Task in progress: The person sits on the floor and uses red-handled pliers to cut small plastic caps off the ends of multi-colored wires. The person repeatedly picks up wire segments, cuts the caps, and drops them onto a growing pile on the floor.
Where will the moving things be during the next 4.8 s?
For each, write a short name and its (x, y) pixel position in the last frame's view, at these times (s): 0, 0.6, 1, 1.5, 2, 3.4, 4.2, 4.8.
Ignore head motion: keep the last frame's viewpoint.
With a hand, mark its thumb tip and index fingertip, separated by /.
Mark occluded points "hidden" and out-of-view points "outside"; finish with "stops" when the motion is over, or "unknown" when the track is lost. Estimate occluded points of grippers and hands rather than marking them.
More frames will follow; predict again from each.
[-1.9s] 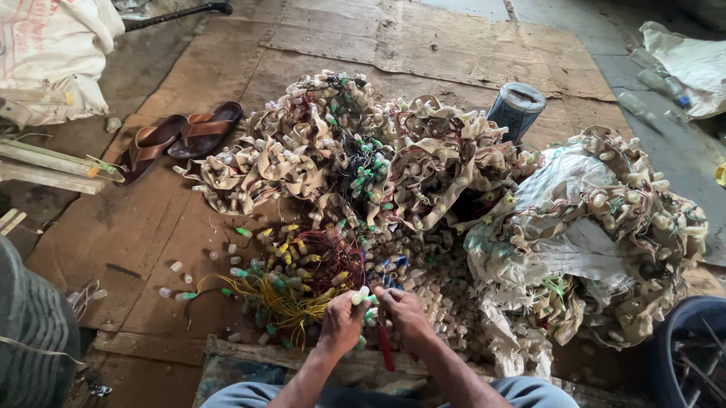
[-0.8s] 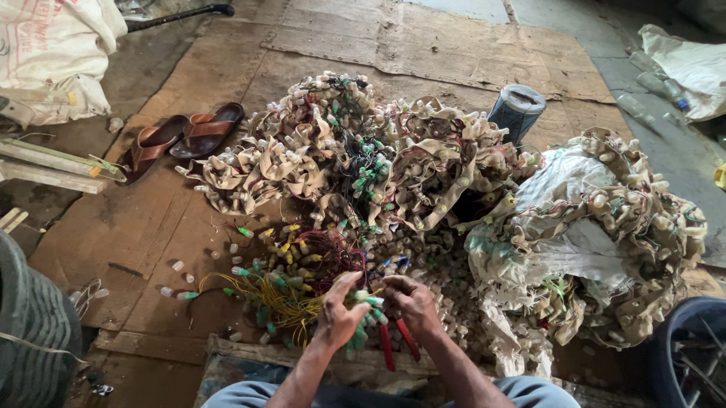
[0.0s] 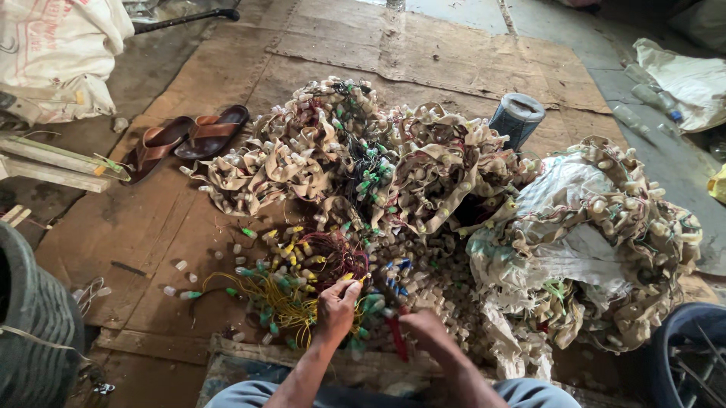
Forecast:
red-handled pliers: (394, 320) (380, 323) (379, 319) (382, 321) (379, 313) (390, 322) (396, 327) (396, 327)
left hand: (357, 283)/(358, 282) (343, 276)/(342, 271) (343, 278)/(342, 274) (341, 287)/(341, 284) (342, 280)/(346, 277) (346, 304)/(348, 302) (377, 308)/(376, 298) (370, 299)/(369, 292)
right hand: (398, 320)/(401, 329) (398, 364)/(384, 343) (398, 356)/(384, 341) (406, 353)/(386, 337) (375, 330)/(373, 338) (391, 327)/(397, 318) (389, 288)/(385, 301) (383, 303)/(382, 291)

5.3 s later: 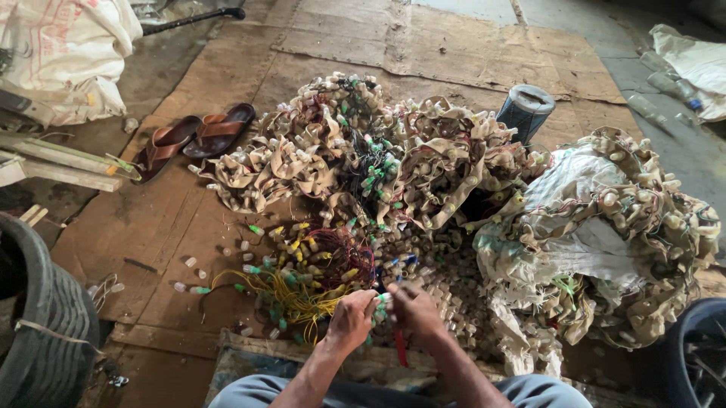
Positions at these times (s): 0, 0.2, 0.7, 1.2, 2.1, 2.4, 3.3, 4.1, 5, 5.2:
red-handled pliers: (403, 324) (403, 324) (403, 324) (403, 324) (381, 320) (380, 320) (408, 305) (403, 319) stops
left hand: (378, 299)/(376, 296) (371, 297)/(370, 292) (372, 300)/(368, 279) (371, 293)/(371, 288) (343, 272)/(344, 270) (347, 276)/(349, 274) (342, 267)/(347, 269) (347, 283)/(346, 282) (360, 293)/(350, 264) (378, 301)/(379, 292)
right hand: (393, 289)/(392, 299) (406, 294)/(404, 283) (387, 292)/(382, 290) (386, 300)/(389, 288) (389, 355)/(380, 335) (392, 349)/(382, 333) (399, 301)/(398, 315) (396, 310)/(407, 291) (387, 293)/(384, 290) (394, 290)/(389, 290)

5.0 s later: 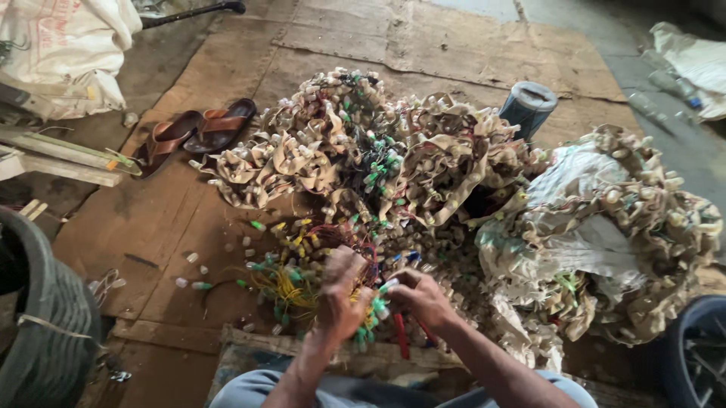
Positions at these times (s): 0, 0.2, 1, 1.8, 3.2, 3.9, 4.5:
red-handled pliers: (405, 317) (405, 317) (405, 317) (405, 317) (402, 315) (383, 313) (384, 309)
left hand: (365, 288)/(356, 259) (383, 297)/(384, 288) (378, 292)/(377, 289) (372, 297)/(374, 279) (371, 279)/(369, 276) (350, 270)/(349, 268) (355, 273)/(354, 269)
right hand: (393, 288)/(389, 286) (400, 286)/(394, 286) (391, 292)/(385, 280) (384, 289)/(380, 282) (414, 317)/(418, 316) (392, 342)/(384, 326) (396, 338)/(396, 327)

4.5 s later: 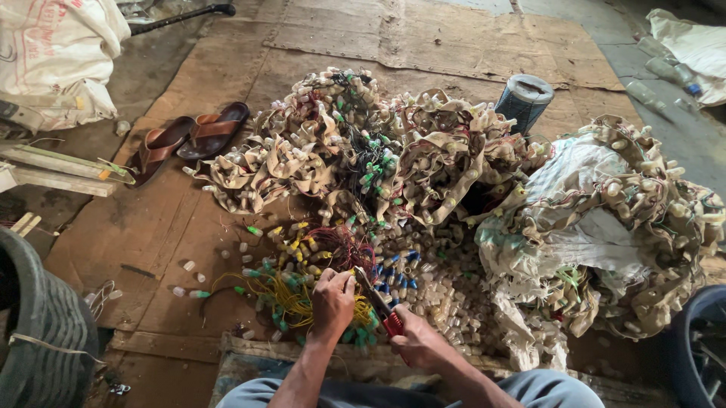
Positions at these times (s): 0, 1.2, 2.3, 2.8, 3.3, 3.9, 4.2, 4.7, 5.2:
red-handled pliers: (383, 313) (414, 295) (403, 307) (403, 307) (403, 307) (403, 307) (403, 307) (403, 307) (410, 294)
left hand: (353, 278)/(351, 274) (357, 277)/(349, 260) (375, 297)/(381, 290) (374, 300)/(377, 293) (375, 297)/(376, 294) (369, 297)/(374, 277) (374, 304)/(379, 277) (377, 294)/(377, 288) (363, 280)/(364, 280)
right hand: (396, 341)/(396, 330) (407, 292)/(404, 295) (390, 289)/(390, 287) (392, 296)/(388, 287) (402, 286)/(400, 286) (387, 292)/(384, 285) (383, 295)/(380, 287) (392, 286)/(393, 278) (408, 299)/(403, 301)

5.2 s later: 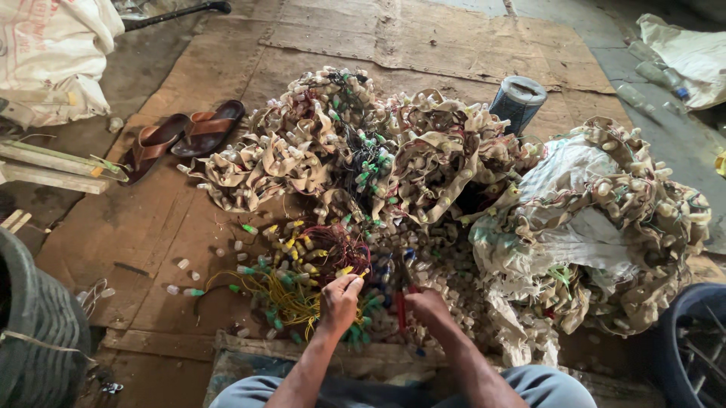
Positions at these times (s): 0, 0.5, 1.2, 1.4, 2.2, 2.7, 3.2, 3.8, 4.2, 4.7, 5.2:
red-handled pliers: (405, 292) (378, 306) (381, 306) (380, 306) (407, 292) (401, 307) stops
left hand: (359, 279)/(360, 279) (339, 267)/(347, 274) (345, 273)/(347, 272) (346, 272)/(346, 270) (374, 304)/(371, 303) (364, 301)/(368, 290) (371, 299)/(376, 290) (374, 297)/(376, 289) (365, 298)/(369, 290) (370, 288)/(369, 286) (365, 284)/(363, 283)
right hand: (403, 297)/(398, 299) (393, 340)/(383, 326) (395, 335)/(387, 324) (388, 335)/(387, 323) (404, 300)/(403, 311) (393, 289)/(385, 285) (387, 281)/(387, 294) (396, 277)/(394, 273) (396, 281)/(391, 287) (401, 278)/(402, 281) (409, 309)/(420, 299)

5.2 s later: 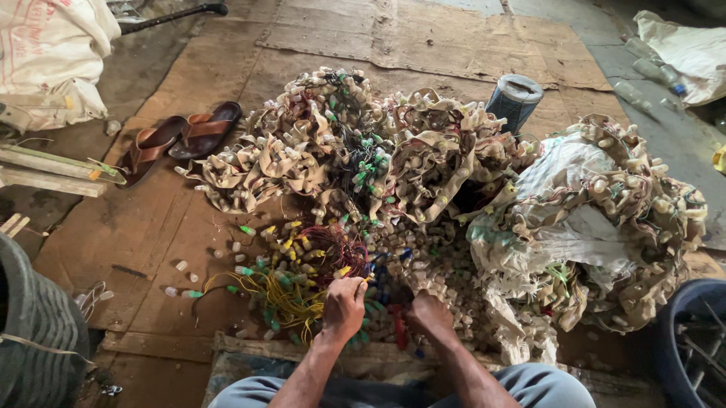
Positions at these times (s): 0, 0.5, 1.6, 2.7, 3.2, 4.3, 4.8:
red-handled pliers: (400, 309) (389, 297) (373, 310) (375, 309) (401, 296) (401, 308) (401, 308)
left hand: (364, 284)/(362, 283) (349, 273)/(349, 271) (338, 277)/(337, 281) (340, 272)/(341, 272) (355, 285)/(349, 268) (367, 295)/(374, 280) (365, 296)/(369, 290)
right hand: (408, 309)/(420, 299) (393, 310)/(389, 298) (393, 333)/(382, 320) (368, 318)/(375, 331) (397, 301)/(393, 305) (384, 289)/(378, 286) (382, 287)/(377, 283)

